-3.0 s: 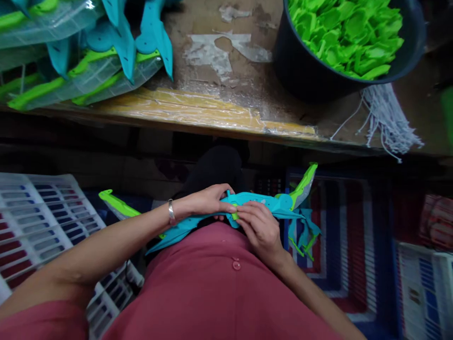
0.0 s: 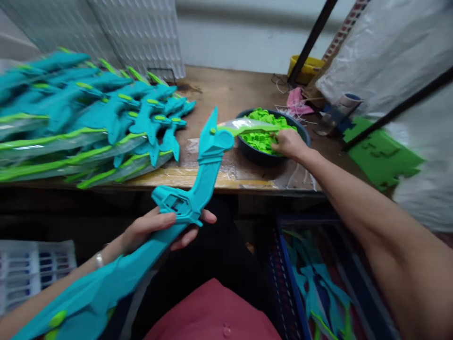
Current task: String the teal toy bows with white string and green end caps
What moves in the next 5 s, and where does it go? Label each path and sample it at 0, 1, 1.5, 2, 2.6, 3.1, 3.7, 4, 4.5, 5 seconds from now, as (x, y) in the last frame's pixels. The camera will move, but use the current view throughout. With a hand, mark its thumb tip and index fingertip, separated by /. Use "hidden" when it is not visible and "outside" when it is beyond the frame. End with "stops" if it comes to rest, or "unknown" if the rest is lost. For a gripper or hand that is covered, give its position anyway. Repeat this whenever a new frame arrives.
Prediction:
teal toy bow: (177, 208) (220, 245) (224, 257) (227, 264) (227, 286) (225, 287) (230, 293) (232, 296) (235, 287) (232, 257)
green plastic cap: hidden hidden (163, 146) (206, 225) (238, 283) (232, 289) (237, 300) (237, 303) (240, 293) (235, 264)
left hand: (178, 217)/(213, 217) (210, 260)/(220, 263) (223, 277)/(229, 272) (225, 268)/(236, 268) (227, 299)/(235, 297) (229, 303)/(232, 300) (243, 322)/(226, 310) (239, 318)/(224, 309) (243, 311)/(232, 304) (241, 275)/(247, 254)

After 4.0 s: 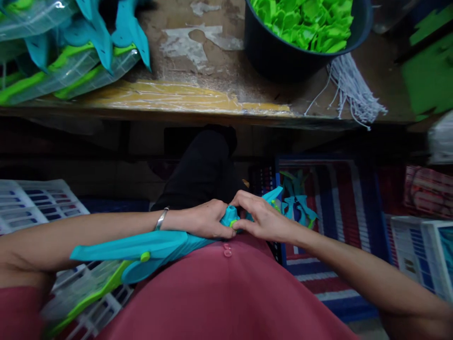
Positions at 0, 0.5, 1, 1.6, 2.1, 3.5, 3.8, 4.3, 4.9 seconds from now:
teal toy bow: (229, 219) (231, 213) (230, 188) (230, 195) (237, 199) (224, 190) (234, 195) (213, 211) (202, 198)
green plastic cap: hidden hidden hidden hidden hidden (226, 198) (234, 200) (211, 217) (200, 204)
green plastic cap: (234, 224) (236, 217) (234, 194) (233, 203) (238, 206) hidden hidden hidden hidden
white string: hidden hidden hidden hidden hidden (245, 144) (236, 175) (244, 178) (281, 177)
left hand: (235, 234)/(221, 229) (239, 229)/(228, 225) (240, 203)/(248, 185) (242, 205)/(240, 205) (230, 190)/(245, 194) (216, 200)/(229, 188) (227, 205)/(233, 200) (205, 219)/(213, 215) (191, 202)/(194, 190)
right hand: (230, 224)/(232, 213) (234, 219)/(235, 204) (236, 205)/(239, 187) (233, 212)/(237, 197) (240, 214)/(243, 194) (227, 204)/(225, 205) (228, 195)/(224, 192) (292, 145)/(291, 145) (332, 164)/(326, 161)

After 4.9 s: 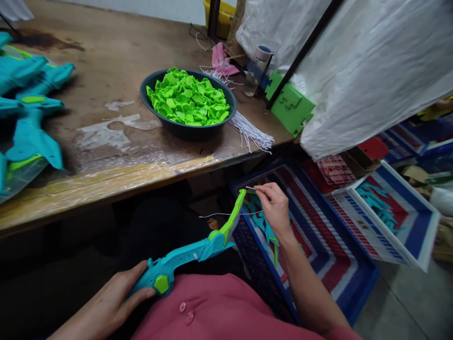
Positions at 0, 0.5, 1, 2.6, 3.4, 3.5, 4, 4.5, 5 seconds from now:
teal toy bow: (163, 274) (164, 274) (164, 274) (179, 260) outside outside outside outside outside
green plastic cap: (162, 283) (162, 283) (163, 283) (181, 267) hidden hidden hidden hidden hidden
white string: (230, 214) (248, 192) hidden (250, 207) outside outside outside outside outside
left hand: (148, 290)/(153, 268) (149, 287)/(152, 267) (151, 285)/(152, 268) outside/(4, 276) outside/(93, 334) outside/(86, 336) outside/(78, 330) outside/(79, 330) outside/(83, 327)
right hand: (258, 190)/(255, 188) (249, 193)/(246, 195) (248, 193)/(246, 197) (251, 207)/(251, 212) outside outside outside (64, 336)/outside outside

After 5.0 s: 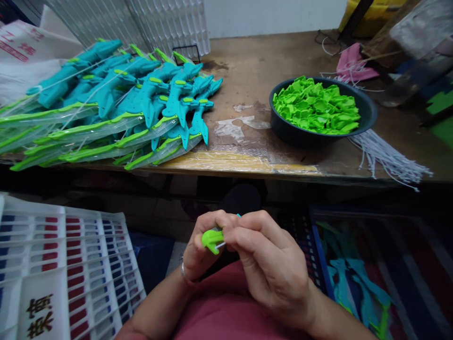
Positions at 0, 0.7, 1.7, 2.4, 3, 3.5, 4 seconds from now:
teal toy bow: (214, 240) (307, 266) (251, 272) (262, 256) (257, 258) stops
white string: (221, 246) (329, 252) (309, 218) (303, 211) (300, 211) (306, 215) (302, 214)
left hand: (198, 237)/(227, 244) (222, 219)/(240, 228) (241, 220)/(242, 222) (243, 215)/(246, 226) (245, 213)/(244, 219) (245, 218)/(246, 227) (247, 214)/(247, 224)
right hand: (236, 242)/(220, 245) (236, 227)/(229, 219) (236, 225)/(234, 226) (241, 221)/(254, 230) (253, 218)/(247, 221) (255, 220)/(248, 222) (258, 220)/(256, 223)

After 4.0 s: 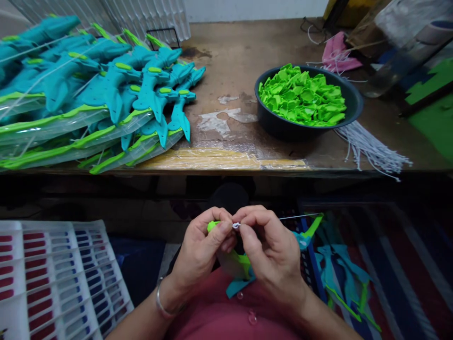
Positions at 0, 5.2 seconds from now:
left hand: (231, 220)/(232, 231) (315, 203)/(302, 196)
right hand: (243, 227)/(240, 231) (270, 254)/(264, 258)

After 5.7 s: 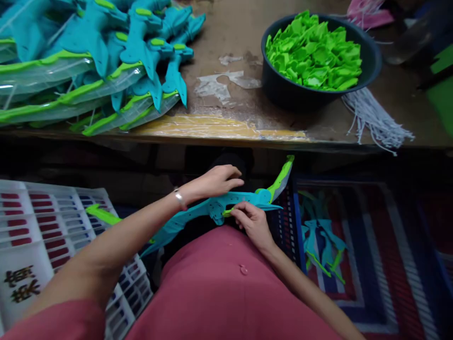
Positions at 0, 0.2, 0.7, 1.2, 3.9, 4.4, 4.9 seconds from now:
teal toy bow: (218, 208) (219, 209) (224, 210) (259, 199) (209, 147) (225, 153) (230, 219)
green plastic cap: (227, 213) (225, 213) (230, 217) (261, 217) hidden hidden hidden
green plastic cap: hidden hidden hidden hidden hidden (307, 144) (231, 228)
left hand: (243, 184)/(241, 178) (218, 209)/(220, 191) (222, 211)/(224, 205) (257, 201)/(263, 192) (205, 158)/(215, 155) (224, 163)/(229, 164) (226, 228)/(222, 226)
right hand: (232, 209)/(231, 214) (229, 209)/(229, 213) (235, 216)/(232, 216) (266, 222)/(263, 219) unknown

